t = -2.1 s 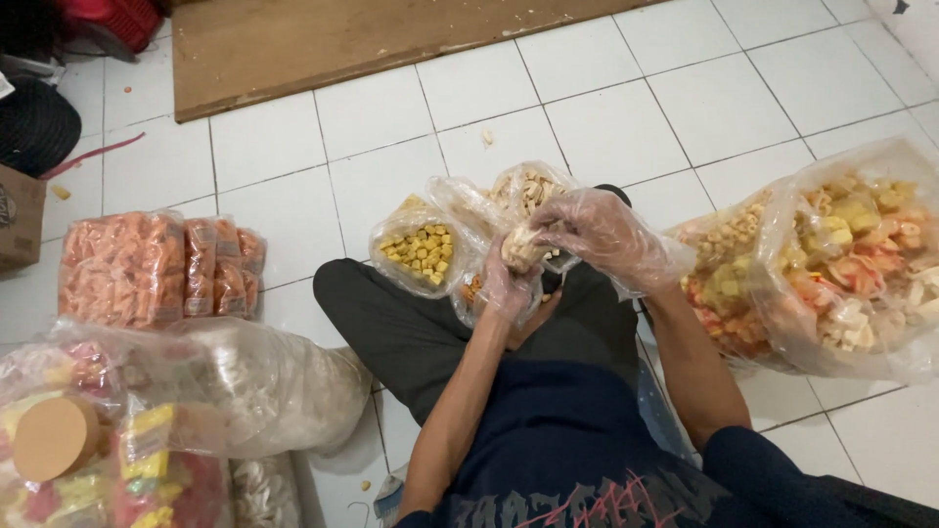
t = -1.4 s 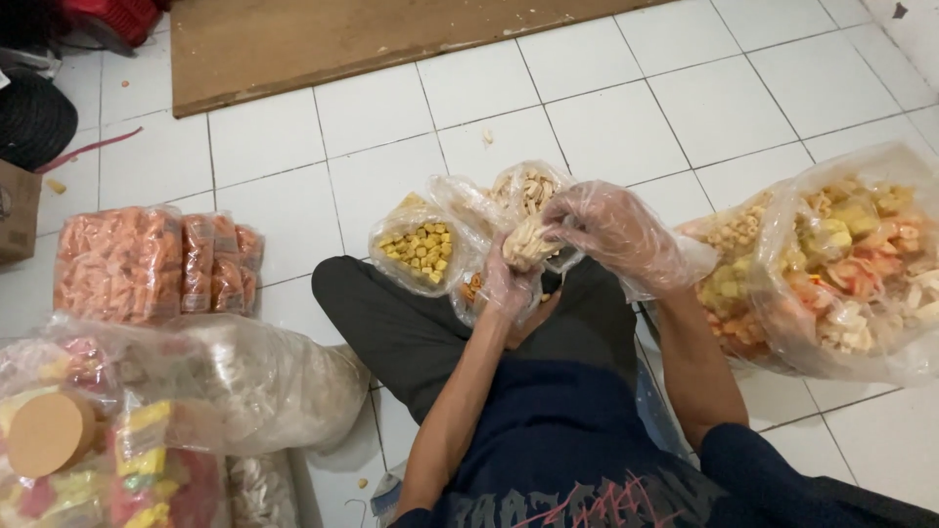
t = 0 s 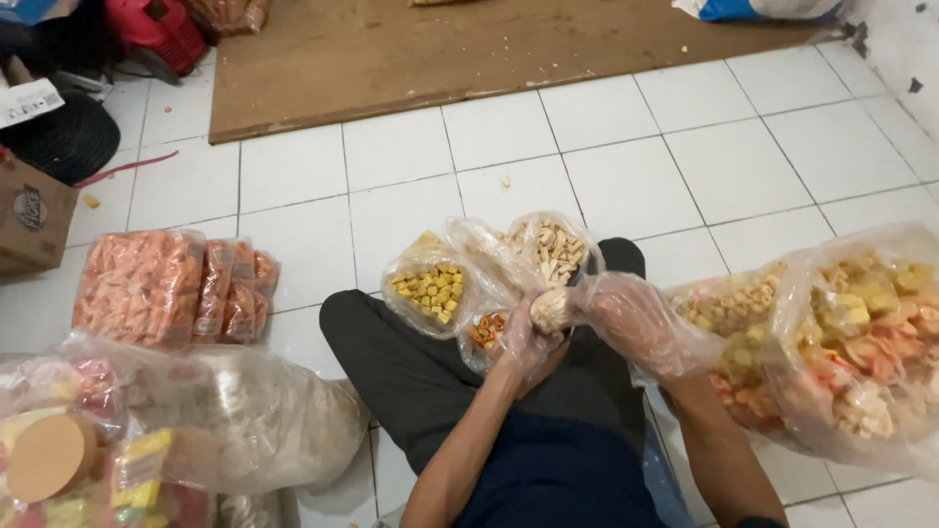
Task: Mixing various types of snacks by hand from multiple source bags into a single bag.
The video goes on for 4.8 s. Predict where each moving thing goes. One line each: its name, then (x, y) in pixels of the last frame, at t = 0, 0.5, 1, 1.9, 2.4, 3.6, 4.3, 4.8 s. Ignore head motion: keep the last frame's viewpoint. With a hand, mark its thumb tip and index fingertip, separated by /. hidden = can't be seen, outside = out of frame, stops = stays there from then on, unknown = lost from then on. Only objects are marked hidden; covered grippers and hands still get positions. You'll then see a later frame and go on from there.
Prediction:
clear pouch of pale stick snacks: (550, 311) (538, 312) (534, 319) (541, 298) (542, 303) (526, 318) (543, 310) (537, 311)
left hand: (544, 287)/(551, 295) (526, 291)/(531, 303) (520, 297)/(529, 309) (518, 276)/(532, 287) (532, 277)/(538, 290) (508, 298)/(519, 311) (514, 290)/(531, 299) (508, 291)/(526, 300)
right hand: (577, 319)/(589, 318) (593, 269)/(587, 269) (531, 276)/(523, 264) (575, 280)/(581, 265) (554, 295)/(561, 289) (545, 289)/(544, 283) (572, 294)/(578, 284) (560, 288)/(561, 283)

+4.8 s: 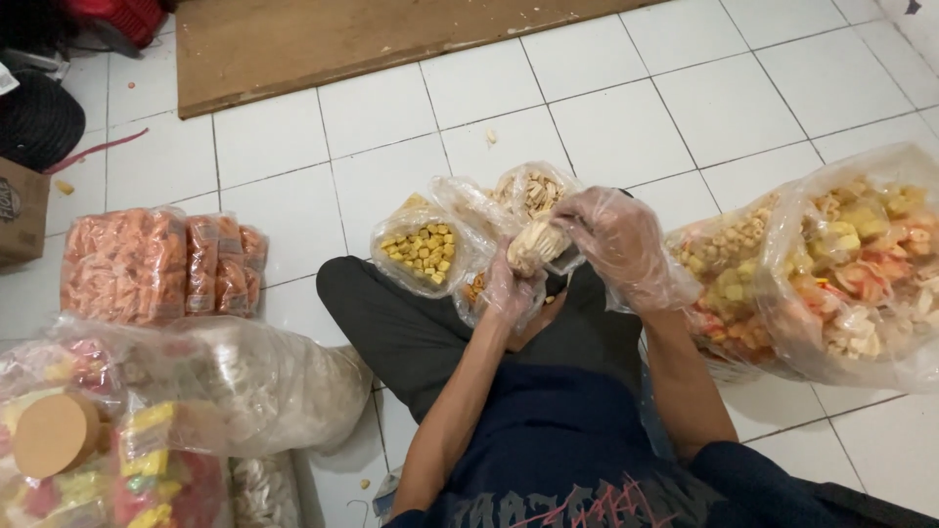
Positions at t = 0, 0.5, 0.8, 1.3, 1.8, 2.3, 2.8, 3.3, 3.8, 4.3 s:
right hand: (555, 218)/(556, 212) (537, 227)/(542, 223) (524, 231)/(531, 224) (552, 219)/(555, 205) (547, 247)/(545, 234) (547, 229)/(538, 223) (534, 237)/(542, 229) (546, 230)/(551, 216) (556, 234)/(551, 224) (547, 248)/(536, 235)

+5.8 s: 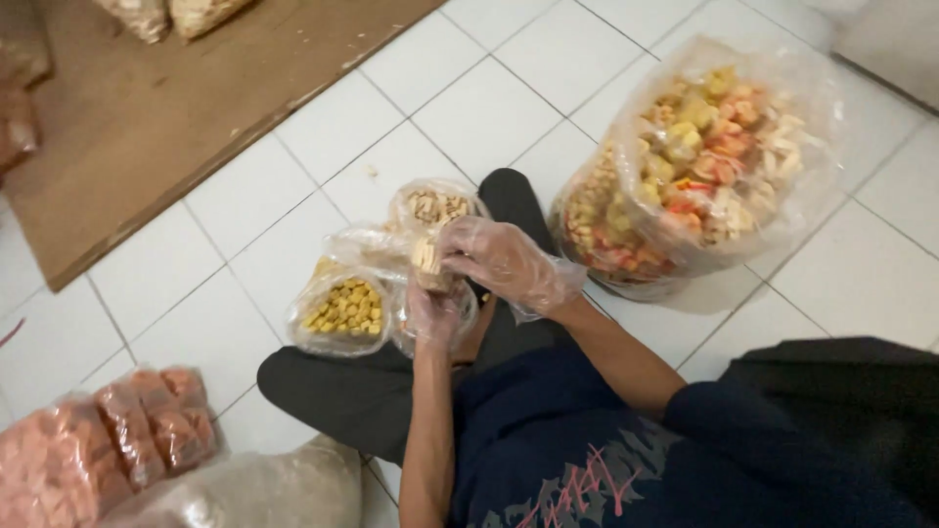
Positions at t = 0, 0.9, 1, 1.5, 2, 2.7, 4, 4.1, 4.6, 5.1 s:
clear pouch of pale stick snacks: (428, 261) (897, 108) (897, 110) (887, 141) (847, 159) (783, 178) (783, 179) (783, 179) (721, 330) (721, 330)
left hand: (407, 262)/(429, 259) (787, 215)/(780, 193) (788, 236)/(794, 199) (775, 221)/(817, 204) (779, 230)/(811, 199) (754, 199)/(747, 205) (758, 190)/(769, 187) (758, 191)/(769, 186) (725, 198)/(741, 182) (618, 218)/(579, 256)
right hand: (443, 266)/(443, 257) outside outside outside (920, 150)/(913, 150) (807, 202)/(794, 197) (798, 204)/(791, 194) (798, 199)/(794, 192) (821, 184)/(820, 170) (652, 233)/(642, 227)

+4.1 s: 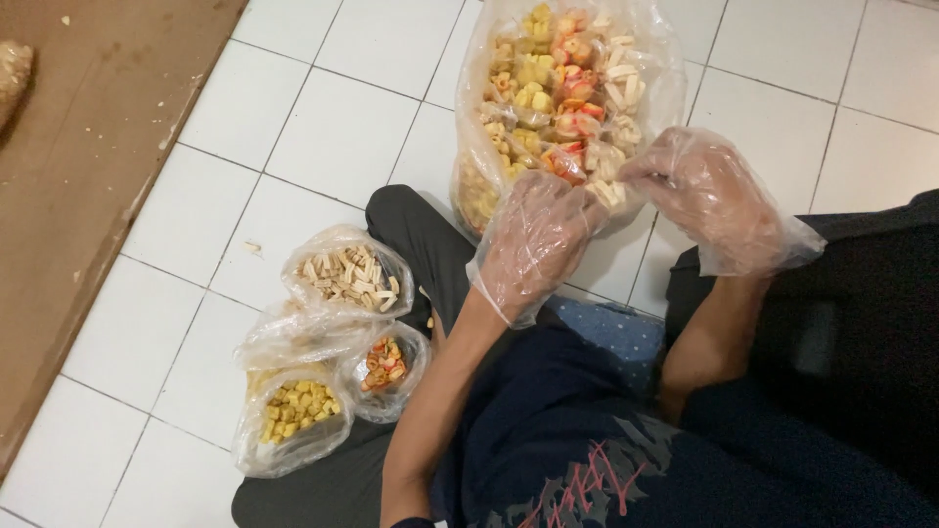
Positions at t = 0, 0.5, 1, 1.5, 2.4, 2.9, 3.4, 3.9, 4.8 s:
clear pouch of pale stick snacks: (607, 191) (625, 286) stops
clear pouch for yellow snacks: hidden hidden hidden hidden outside outside (296, 525) outside outside
left hand: (589, 217)/(596, 211) (561, 243)/(567, 228) (463, 333)/(448, 373) (413, 400)/(415, 440) (365, 467)/(383, 465) outside outside outside/(282, 527) outside
right hand: (633, 186)/(626, 178) (643, 177)/(637, 164) (512, 299)/(501, 295) (394, 409)/(383, 403) outside (307, 524)/(292, 512) (353, 496)/(356, 486) outside outside

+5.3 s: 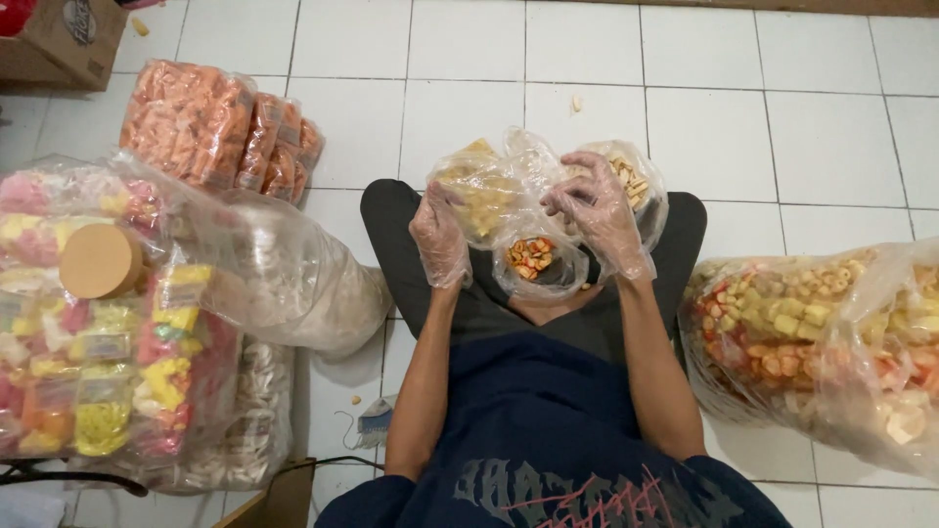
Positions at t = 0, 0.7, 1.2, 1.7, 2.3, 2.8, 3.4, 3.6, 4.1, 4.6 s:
clear pouch for yellow snacks: (496, 198) (483, 207) (482, 212) (478, 214) (475, 223) (458, 230) (456, 255) (457, 250) (460, 246) (462, 243)
left hand: (432, 189)/(463, 205) (437, 190)/(468, 217) (428, 187)/(471, 206) (426, 173)/(441, 189) (439, 189)/(450, 196) (426, 211)/(438, 214) (430, 232)/(451, 233) (437, 230)/(456, 232) stops
right hand: (550, 198)/(563, 158) (524, 221)/(506, 188) (518, 232)/(508, 209) (494, 233)/(485, 222) (487, 245)/(498, 231) (473, 223)/(469, 223) (478, 211)/(478, 206) (459, 216)/(466, 209) (475, 237)/(470, 238) (471, 231)/(468, 226)

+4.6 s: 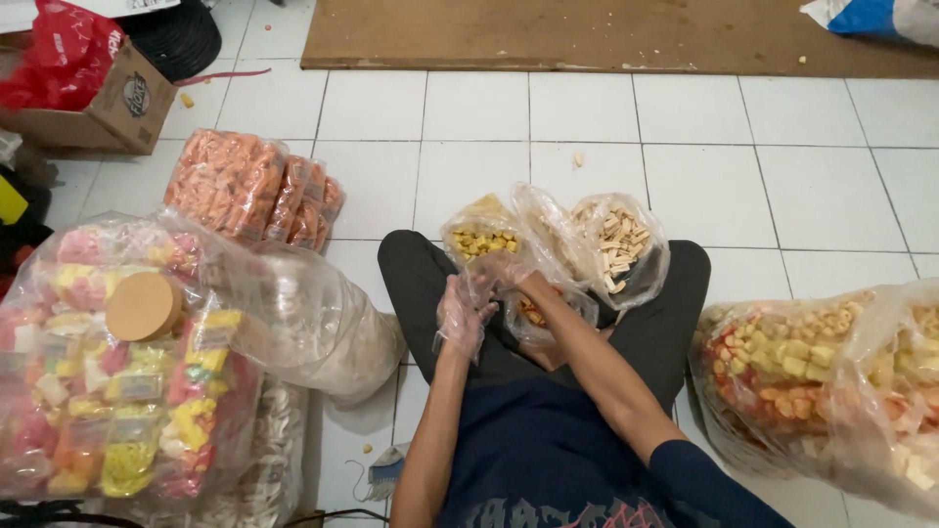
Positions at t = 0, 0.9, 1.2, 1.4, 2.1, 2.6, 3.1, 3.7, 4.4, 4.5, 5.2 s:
clear pouch for yellow snacks: (474, 287) (472, 283) (475, 268) (474, 270) (470, 274) (464, 275) (467, 281) (471, 293) (463, 279) (460, 279) (457, 286)
left hand: (450, 272)/(466, 274) (446, 271)/(466, 272) (442, 271)/(466, 272) (441, 271)/(464, 272) (442, 270)/(459, 273) (444, 270)/(464, 274) (445, 267)/(463, 270) (464, 263)/(469, 267) (436, 270)/(458, 275) stops
right hand: (482, 276)/(479, 272) (489, 284)/(483, 270) (500, 259)/(498, 235) (483, 259)/(478, 235) (475, 277)/(464, 256) (467, 271)/(454, 251) (480, 300)/(491, 281) (485, 291)/(500, 297) (478, 269)/(472, 263) (485, 243)/(482, 242) (480, 278)/(487, 282)

